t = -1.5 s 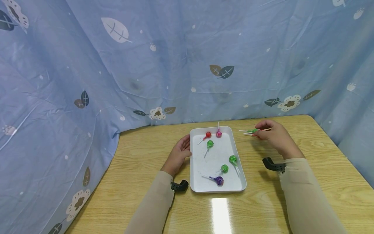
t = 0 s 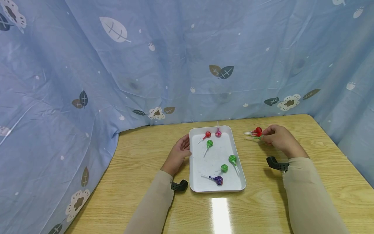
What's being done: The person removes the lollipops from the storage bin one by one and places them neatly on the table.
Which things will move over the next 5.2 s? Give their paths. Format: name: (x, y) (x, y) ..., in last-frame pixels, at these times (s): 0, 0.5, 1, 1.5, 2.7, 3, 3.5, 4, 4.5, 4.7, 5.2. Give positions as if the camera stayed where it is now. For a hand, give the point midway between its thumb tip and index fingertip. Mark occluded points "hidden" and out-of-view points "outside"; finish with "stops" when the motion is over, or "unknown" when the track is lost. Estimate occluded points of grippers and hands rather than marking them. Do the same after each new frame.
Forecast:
right hand: (264, 136) (264, 137) (264, 137) (263, 135) (241, 133) (236, 135) (232, 135) (229, 135) (225, 137) (223, 139) (216, 143)

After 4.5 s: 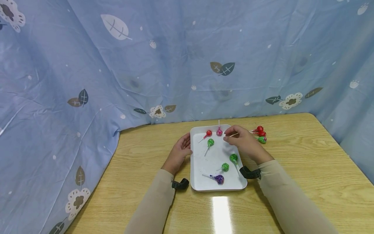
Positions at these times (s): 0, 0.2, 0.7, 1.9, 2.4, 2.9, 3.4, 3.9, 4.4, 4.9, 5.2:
green lollipop: (210, 144) (210, 144) (210, 144) (205, 145) (204, 146) (211, 150) (208, 154) (209, 152) (210, 150) (212, 146) (212, 145)
right hand: (226, 136) (225, 138) (217, 143) (208, 151) (205, 155) (208, 152) (211, 156) (211, 155) (212, 152) (213, 149) (213, 148)

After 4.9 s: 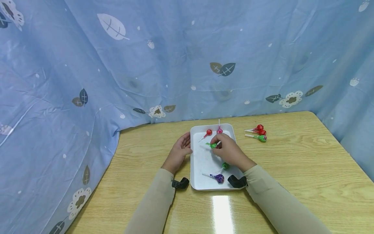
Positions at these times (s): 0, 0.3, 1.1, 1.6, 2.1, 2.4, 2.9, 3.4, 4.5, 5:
green lollipop: (212, 146) (212, 144) (212, 143) (213, 142) (214, 142) (215, 140) (216, 140) (219, 139) (226, 136) (231, 133)
right hand: (213, 148) (213, 147) (214, 145) (214, 145) (215, 145) (216, 143) (218, 143) (220, 142) (228, 137) (232, 134)

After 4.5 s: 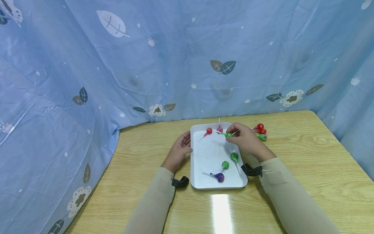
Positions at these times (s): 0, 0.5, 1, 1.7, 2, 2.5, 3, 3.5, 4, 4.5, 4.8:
green lollipop: (227, 135) (231, 132) (236, 130) (247, 127) (251, 127) (260, 131) (261, 137) (263, 143) stops
right hand: (228, 136) (232, 133) (237, 131) (248, 128) (253, 128) (261, 132) (265, 138) (266, 144) (267, 145) (268, 143) (269, 142)

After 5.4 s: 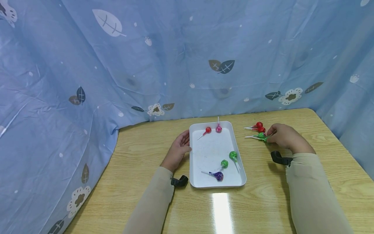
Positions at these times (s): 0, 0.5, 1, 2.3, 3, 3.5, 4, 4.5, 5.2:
right hand: (269, 138) (263, 133) (247, 127) (225, 130) (219, 133) (218, 130) (217, 129) (213, 135) (212, 138)

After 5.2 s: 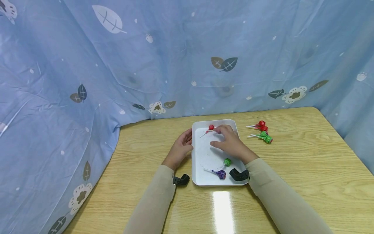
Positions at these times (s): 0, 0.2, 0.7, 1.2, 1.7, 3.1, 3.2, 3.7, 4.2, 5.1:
pink lollipop: (217, 131) (217, 134) (216, 135) (215, 134) (213, 137) (220, 131) (221, 130) (223, 129) stops
right hand: (213, 137) (212, 139) (212, 140) (214, 139) (211, 142) (219, 132) (220, 132) (223, 129) stops

